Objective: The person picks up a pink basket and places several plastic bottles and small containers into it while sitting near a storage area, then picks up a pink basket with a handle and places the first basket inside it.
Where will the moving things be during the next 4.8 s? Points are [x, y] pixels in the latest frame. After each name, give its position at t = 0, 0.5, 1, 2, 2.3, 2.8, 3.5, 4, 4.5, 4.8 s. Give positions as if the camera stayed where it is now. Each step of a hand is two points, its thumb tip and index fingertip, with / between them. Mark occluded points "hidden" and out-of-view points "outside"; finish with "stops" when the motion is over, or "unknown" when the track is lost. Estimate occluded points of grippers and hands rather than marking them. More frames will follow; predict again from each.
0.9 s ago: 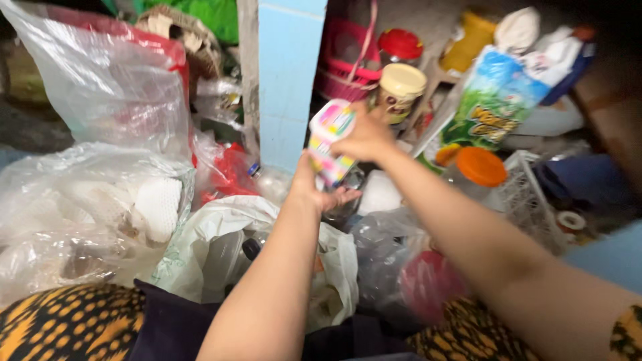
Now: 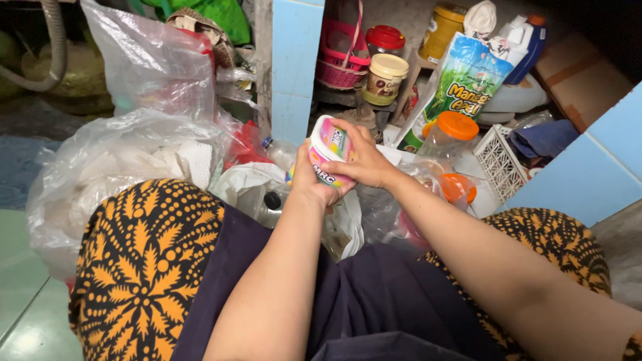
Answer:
colorful MRC plastic tub: [328, 165] [316, 161] [311, 175] [307, 148] [317, 150] [321, 158] [313, 175] [317, 182] [319, 181] [325, 180]
white-rimmed colorful MRC tub lid: [332, 140] [356, 139] [318, 154] [330, 127] [325, 129] [328, 137] [317, 150] [315, 155] [330, 159] [337, 160]
left hand: [308, 140]/[334, 139] [284, 150]/[314, 148] [294, 149]/[317, 154] [321, 132]/[296, 148] [304, 127]/[318, 141] [312, 134]/[315, 151] [281, 125]/[264, 162] [294, 136]/[313, 146] [295, 130]/[313, 154] [307, 138]/[311, 157]
right hand: [325, 172]/[334, 121] [360, 121]/[341, 131] [307, 161]/[317, 132] [326, 130]/[335, 104] [350, 101]/[346, 104] [349, 129]/[326, 154] [334, 147]/[316, 162] [341, 140]/[320, 163] [350, 147]/[324, 165] [355, 141]/[331, 159]

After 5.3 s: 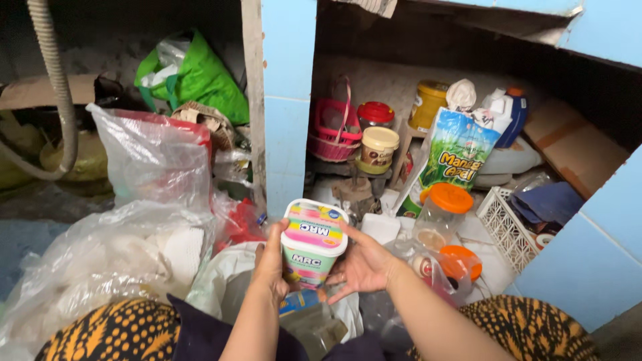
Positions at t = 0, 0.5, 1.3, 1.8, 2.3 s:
colorful MRC plastic tub: [311, 253] [316, 215] [318, 203] [319, 196] [317, 194]
white-rimmed colorful MRC tub lid: [315, 226] [325, 192] [324, 192] [320, 191] [317, 189]
left hand: [284, 221]/[289, 237] [273, 219]/[278, 223] [281, 257]/[281, 254] [281, 260]/[281, 257] [296, 261]/[290, 259]
right hand: [344, 220]/[313, 250] [340, 199]/[319, 210] [323, 187]/[327, 220] [307, 187]/[296, 196] [312, 197]/[305, 203]

